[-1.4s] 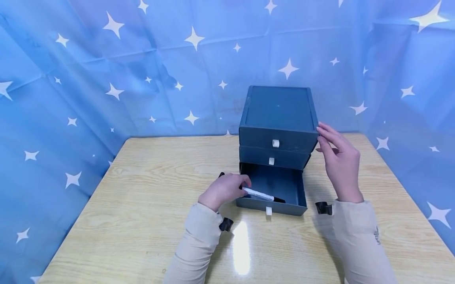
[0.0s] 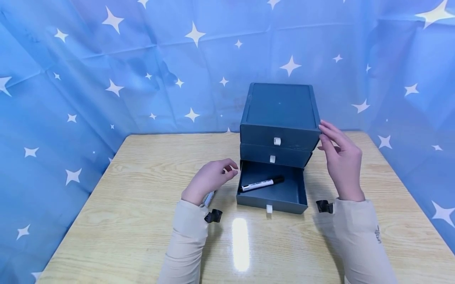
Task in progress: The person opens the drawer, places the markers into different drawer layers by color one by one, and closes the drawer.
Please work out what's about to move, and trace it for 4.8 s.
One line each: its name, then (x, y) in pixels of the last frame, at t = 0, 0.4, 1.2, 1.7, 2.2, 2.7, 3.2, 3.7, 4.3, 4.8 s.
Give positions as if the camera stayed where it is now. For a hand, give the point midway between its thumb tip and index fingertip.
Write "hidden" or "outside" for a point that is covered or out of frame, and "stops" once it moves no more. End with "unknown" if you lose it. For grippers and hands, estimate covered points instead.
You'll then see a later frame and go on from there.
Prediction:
white marker with black cap: (210, 196) (210, 196) (210, 196) (210, 196) (216, 188) (217, 190) (216, 190) (220, 191) (229, 182) (232, 173)
left hand: (243, 171) (234, 167) (231, 164) (231, 170) (232, 178) (234, 180) (236, 178) (238, 176) (238, 169) (236, 163)

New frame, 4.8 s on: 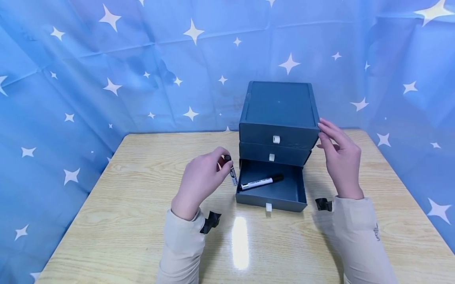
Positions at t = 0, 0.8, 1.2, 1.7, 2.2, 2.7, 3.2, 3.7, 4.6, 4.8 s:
white marker with black cap: (232, 171) (249, 168) (252, 171) (262, 181) (265, 185) (268, 189) (264, 172) (266, 174) (271, 187) (271, 187)
left hand: (236, 161) (246, 165) (248, 171) (253, 176) (255, 181) (256, 185) (256, 184) (260, 185) (254, 195) (255, 196)

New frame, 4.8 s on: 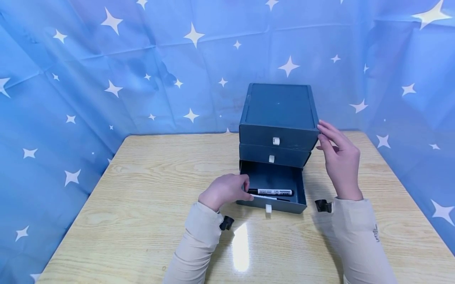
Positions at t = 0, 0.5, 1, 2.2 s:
dark blue drawer with white pull tab: (271, 192) (271, 190) (271, 180) (269, 169)
left hand: (254, 197) (254, 195) (254, 183) (257, 170)

